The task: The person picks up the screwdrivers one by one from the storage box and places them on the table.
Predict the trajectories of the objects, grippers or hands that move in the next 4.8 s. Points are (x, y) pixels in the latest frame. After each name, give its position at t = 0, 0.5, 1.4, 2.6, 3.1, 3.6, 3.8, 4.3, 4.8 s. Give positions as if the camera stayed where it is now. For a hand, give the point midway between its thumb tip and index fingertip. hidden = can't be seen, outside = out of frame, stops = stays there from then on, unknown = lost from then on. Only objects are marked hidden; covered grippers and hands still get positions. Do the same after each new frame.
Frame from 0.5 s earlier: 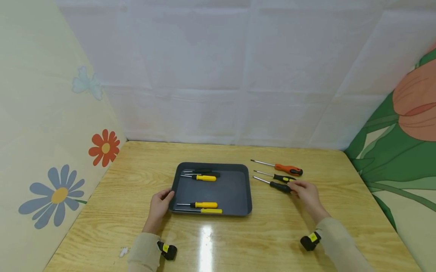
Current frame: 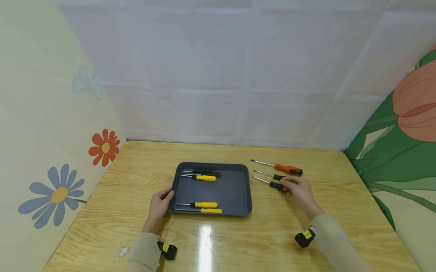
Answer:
right hand: (283, 181) (277, 179) (263, 176) (246, 176) (241, 173) (236, 173) (234, 173) (227, 175) (222, 175)

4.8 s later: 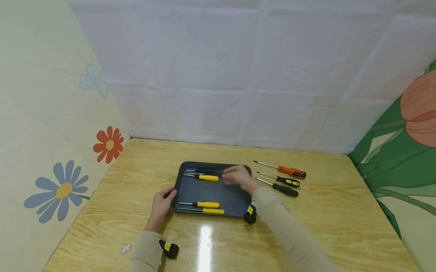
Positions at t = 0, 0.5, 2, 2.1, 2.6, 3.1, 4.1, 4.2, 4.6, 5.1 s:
right hand: (225, 175) (221, 176) (213, 176) (211, 176) (209, 176) (211, 177) (214, 173) (214, 173) (216, 173) (220, 174)

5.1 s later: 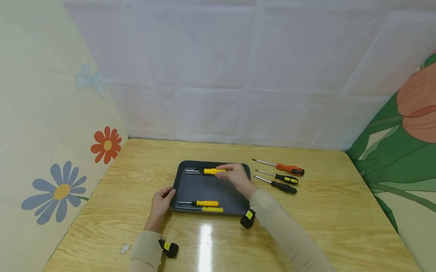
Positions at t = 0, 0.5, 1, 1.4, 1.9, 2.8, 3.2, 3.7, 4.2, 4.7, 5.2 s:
yellow-handled screwdriver with black collar: (208, 171) (212, 171) (219, 172) (226, 171) (236, 172) (253, 176) (260, 179) (268, 182) (274, 185) (278, 187) (279, 191)
right hand: (219, 172) (223, 173) (231, 173) (238, 173) (248, 174) (266, 178) (273, 181) (282, 185) (289, 188) (292, 189) (292, 193)

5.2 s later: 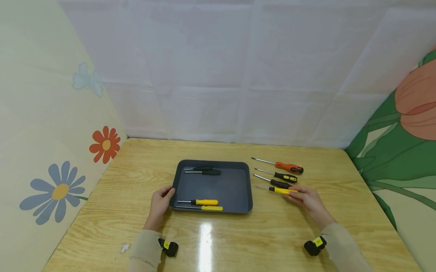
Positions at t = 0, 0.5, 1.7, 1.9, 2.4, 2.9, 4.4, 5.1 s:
left hand: (174, 189) (174, 189) (174, 189) (174, 189) (174, 189) (173, 195) (173, 199) (173, 199)
right hand: (291, 191) (291, 195) (300, 195) (300, 195) (303, 189) (278, 176) (232, 166) (226, 169)

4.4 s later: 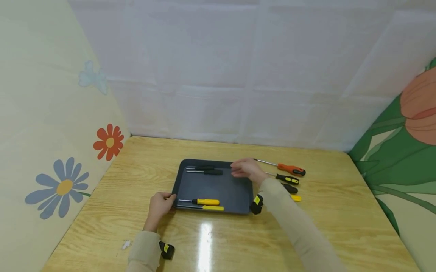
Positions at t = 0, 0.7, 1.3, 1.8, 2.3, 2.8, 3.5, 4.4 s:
slim black-handled screwdriver: (206, 172) (206, 172) (206, 172) (203, 171) (202, 171) (202, 170) (204, 171) (218, 170)
right hand: (234, 167) (227, 169) (224, 171) (219, 171) (218, 169) (212, 170) (215, 171) (231, 169)

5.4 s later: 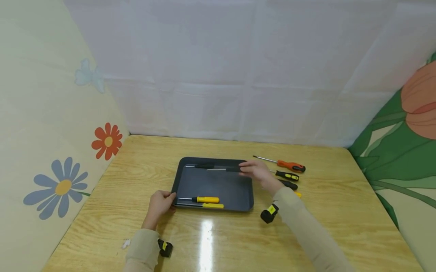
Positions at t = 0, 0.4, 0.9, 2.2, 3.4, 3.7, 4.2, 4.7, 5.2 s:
slim black-handled screwdriver: (228, 169) (234, 171) (243, 172) (268, 185) (281, 193) (281, 196) (281, 199) stops
right hand: (243, 168) (250, 171) (259, 172) (284, 186) (297, 195) (298, 200) (299, 203) stops

